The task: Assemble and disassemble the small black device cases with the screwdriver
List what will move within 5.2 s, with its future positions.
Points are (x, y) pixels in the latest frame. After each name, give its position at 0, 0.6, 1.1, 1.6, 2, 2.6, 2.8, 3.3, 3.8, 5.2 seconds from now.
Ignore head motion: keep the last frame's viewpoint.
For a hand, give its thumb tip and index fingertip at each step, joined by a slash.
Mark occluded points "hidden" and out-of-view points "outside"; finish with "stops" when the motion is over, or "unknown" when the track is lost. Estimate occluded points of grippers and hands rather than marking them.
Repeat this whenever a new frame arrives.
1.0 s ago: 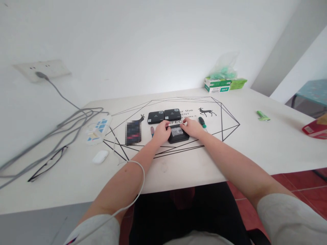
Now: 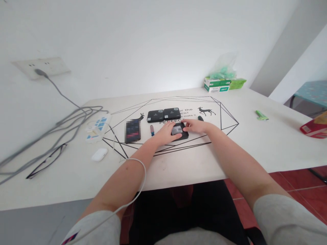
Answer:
green and black screwdriver: (201, 120) (198, 119) (178, 113) (176, 119) (172, 120) (174, 119) (177, 118) (176, 118) (178, 117) (187, 109)
left hand: (181, 135)/(176, 124) (177, 142)/(172, 124) (183, 141)/(176, 124) stops
right hand: (183, 129)/(180, 122) (195, 119)/(198, 113) (177, 118)/(178, 105) (173, 123)/(174, 111) (179, 116)/(171, 113) (179, 116)/(175, 112) (174, 121)/(177, 114) (172, 122)/(173, 114) (173, 122)/(172, 113) (184, 113)/(185, 102)

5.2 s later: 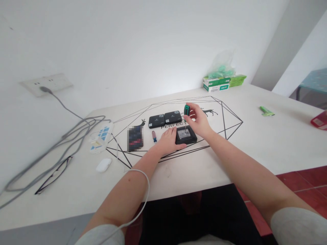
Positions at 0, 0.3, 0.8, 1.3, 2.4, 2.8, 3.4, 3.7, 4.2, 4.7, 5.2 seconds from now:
small black device case: (186, 135) (186, 136) (186, 135) (186, 135) (186, 135) (186, 135) (186, 136) (189, 137) (198, 145) stops
green and black screwdriver: (186, 114) (190, 112) (191, 115) (190, 115) (190, 116) (189, 115) (190, 115) (189, 113) (187, 118) (188, 123) (189, 123)
left hand: (186, 145)/(178, 127) (186, 145)/(177, 127) (187, 146)/(178, 127) (186, 146)/(177, 127) (187, 146)/(177, 127) (186, 146)/(177, 127) (186, 146)/(178, 128) (189, 149)/(181, 130) (195, 159)/(190, 138) stops
right hand: (185, 116)/(185, 105) (189, 114)/(189, 103) (185, 117)/(188, 107) (186, 114)/(188, 108) (195, 108)/(191, 107) (191, 111)/(188, 106) (184, 118)/(186, 108) (188, 114)/(186, 107) (184, 117)/(184, 108) (181, 123)/(183, 116) (185, 119)/(191, 116)

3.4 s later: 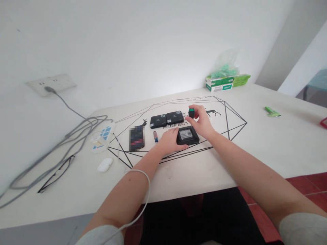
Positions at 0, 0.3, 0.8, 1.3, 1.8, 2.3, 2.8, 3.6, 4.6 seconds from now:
small black device case: (188, 136) (191, 138) (200, 146) stops
green and black screwdriver: (192, 115) (191, 113) (189, 118) (190, 123) (191, 124) (189, 125) (189, 125) (188, 123) (188, 125)
left hand: (188, 147)/(180, 128) (191, 149)/(182, 130) (197, 161)/(192, 138) stops
right hand: (186, 118)/(188, 107) (190, 114)/(188, 106) (186, 117)/(186, 108) (183, 123)/(184, 116) (187, 119)/(193, 116) (190, 117)/(182, 113) (190, 119)/(187, 117) stops

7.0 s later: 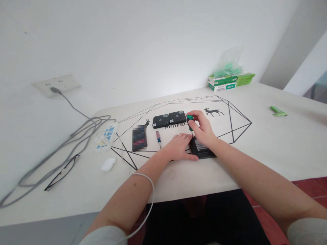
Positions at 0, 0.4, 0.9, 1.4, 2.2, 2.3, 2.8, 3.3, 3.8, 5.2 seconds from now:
small black device case: (203, 148) (203, 148) (203, 148) (203, 148) (205, 151) (205, 151) (204, 149) (177, 123) (189, 114) (190, 115)
green and black screwdriver: (191, 124) (191, 123) (192, 123) (190, 124) (193, 124) (194, 123) (215, 110) (211, 125) stops
right hand: (190, 121)/(188, 115) (187, 122)/(189, 115) (185, 123)/(189, 115) (191, 122)/(187, 114) (189, 121)/(191, 116) (189, 121)/(192, 115) (212, 109)/(213, 106) (192, 116)/(189, 114) (191, 119)/(189, 110) (181, 121)/(185, 113)

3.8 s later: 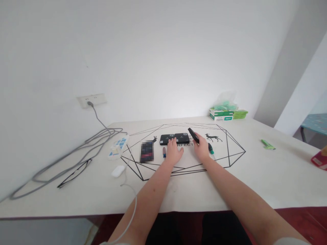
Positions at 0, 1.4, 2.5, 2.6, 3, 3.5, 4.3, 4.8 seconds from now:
left hand: (182, 148)/(175, 138) (183, 151)/(178, 143) (188, 153)/(184, 149) (188, 153)/(184, 149) (189, 153)/(184, 149) (188, 153)/(183, 149) (188, 153)/(183, 149) (188, 155)/(184, 145)
right hand: (194, 140)/(194, 133) (185, 142)/(190, 135) (184, 142)/(187, 133) (184, 141)/(187, 133) (182, 138)/(185, 133) (180, 138)/(183, 133) (170, 140)/(173, 134) (163, 147)/(164, 134)

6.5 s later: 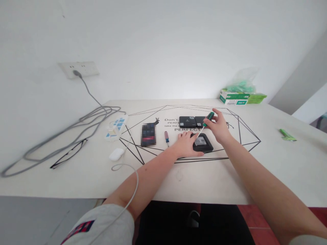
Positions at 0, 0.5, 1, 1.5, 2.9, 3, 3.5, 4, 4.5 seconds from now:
green and black screwdriver: (206, 122) (201, 116) (193, 121) (193, 121) (193, 123) (193, 124) (195, 121) stops
left hand: (203, 155)/(200, 134) (189, 135)/(189, 136) (188, 136)/(190, 137) (188, 138)/(190, 138) (192, 144)/(190, 136) (192, 145)/(190, 136) (191, 146)/(191, 139) stops
right hand: (204, 119)/(211, 108) (197, 118)/(202, 107) (190, 123)/(192, 111) (192, 120)/(192, 113) (197, 119)/(191, 115) (198, 119)/(191, 116) (191, 121)/(195, 116) (199, 119)/(194, 115) (193, 123)/(197, 112)

